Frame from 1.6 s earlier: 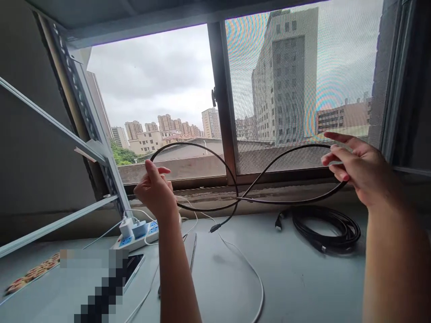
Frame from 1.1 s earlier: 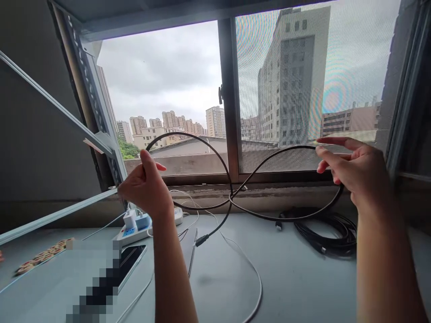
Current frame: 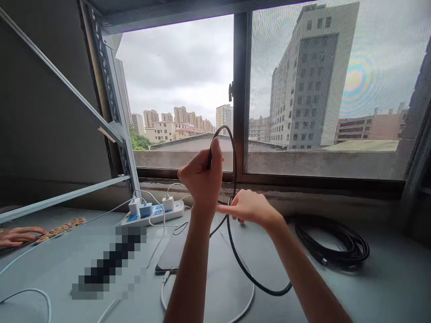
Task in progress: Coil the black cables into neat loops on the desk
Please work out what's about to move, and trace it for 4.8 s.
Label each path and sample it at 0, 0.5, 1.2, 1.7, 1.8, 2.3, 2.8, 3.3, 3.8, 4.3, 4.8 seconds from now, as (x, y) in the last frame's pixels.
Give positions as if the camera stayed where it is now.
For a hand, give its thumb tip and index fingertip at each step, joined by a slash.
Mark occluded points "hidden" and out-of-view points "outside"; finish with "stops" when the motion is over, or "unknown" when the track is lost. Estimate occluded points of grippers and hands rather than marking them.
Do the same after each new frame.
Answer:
black HDMI cable: (232, 238) (243, 199) (259, 201) (260, 210) (261, 210) (264, 209) (270, 214) (274, 216) (280, 217) (276, 217) (279, 195)
left hand: (217, 142)/(223, 165) (216, 143)/(220, 166) (210, 146)/(217, 164) (213, 142)/(222, 155) (221, 143)/(229, 153) (231, 148)/(230, 141) (235, 150)/(237, 146) (271, 169)/(267, 163) (283, 168)/(281, 162) (232, 148)/(230, 143) (216, 148)/(217, 146)
right hand: (220, 208)/(238, 220) (256, 175)/(252, 182) (331, 152)/(321, 146) (294, 156)/(298, 153) (289, 157)/(293, 157) (316, 143)/(308, 148) (283, 160)/(281, 164) (276, 154)/(276, 151) (273, 152)/(267, 162) (325, 159)/(321, 153) (341, 170)/(337, 169)

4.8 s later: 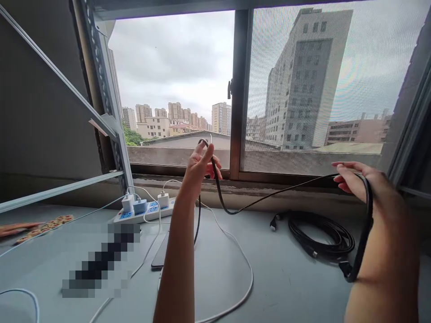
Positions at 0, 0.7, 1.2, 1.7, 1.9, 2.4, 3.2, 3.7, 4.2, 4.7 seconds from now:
black HDMI cable: (276, 192) (274, 193) (290, 159) (268, 183) (270, 184) (279, 196) (322, 160) (328, 164) (336, 165) (328, 139)
left hand: (217, 144)/(217, 143) (258, 156)/(261, 154) (247, 154)/(239, 152) (239, 143)/(231, 168) (242, 145)/(236, 170) (252, 151)/(246, 170) (274, 181)/(267, 203) (297, 200)/(284, 223) (309, 215)/(311, 247) (276, 171)/(268, 164)
right hand: (334, 169)/(330, 168) (266, 168)/(261, 152) (329, 132)/(342, 102) (280, 155)/(293, 137) (282, 156)/(298, 136) (288, 163)/(289, 168) (380, 118)/(362, 114) (403, 116)/(394, 104) (418, 113)/(421, 95) outside

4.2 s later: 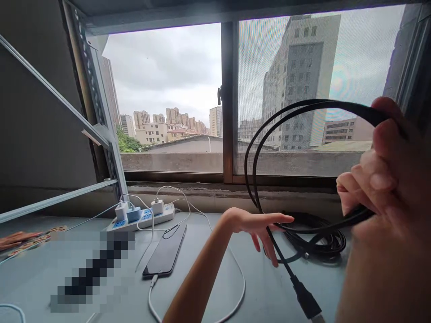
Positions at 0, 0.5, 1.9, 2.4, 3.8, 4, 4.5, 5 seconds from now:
black HDMI cable: (310, 170) (300, 146) (248, 172) (243, 159) (264, 185) (269, 190) (259, 187) (274, 177)
left hand: (292, 218)/(296, 250) (260, 176)/(255, 169) (224, 164)/(222, 160) (219, 158)/(210, 177) (241, 169)/(237, 183) (247, 172)/(245, 186) (239, 164)/(229, 181) (275, 200)/(281, 227)
right hand: (361, 126)/(367, 108) (376, 139)/(375, 120) (266, 155)/(283, 172) (262, 159)/(267, 174) (269, 156)/(266, 147) (273, 154)/(268, 156) (258, 166)/(256, 153) (274, 156)/(274, 136)

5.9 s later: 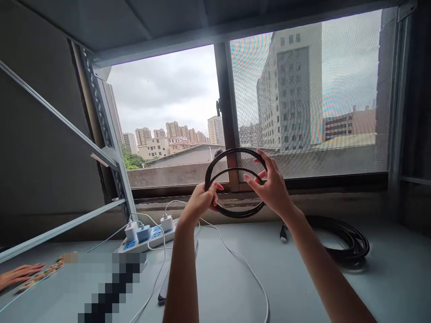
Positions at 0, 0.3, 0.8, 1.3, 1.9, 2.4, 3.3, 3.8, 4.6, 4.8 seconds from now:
black HDMI cable: (236, 183) (233, 191) (254, 208) (250, 213) (246, 213) (243, 214) (255, 209) (254, 211) (247, 216) (246, 217)
left hand: (219, 183)/(223, 190) (217, 189)/(220, 198) (239, 186)/(239, 189) (245, 188)/(240, 196) (228, 170)/(230, 173) (230, 172)/(234, 172) (240, 170)/(237, 166) (240, 170)/(241, 178) (243, 171)/(242, 189) (240, 170)/(240, 191)
right hand: (248, 176)/(257, 151) (240, 180)/(245, 156) (252, 177)/(248, 169) (243, 182)/(240, 174) (241, 178)/(240, 164) (239, 180)/(237, 165) (249, 178)/(249, 159) (247, 179)/(245, 167) (242, 179)/(244, 175) (240, 179)/(243, 175)

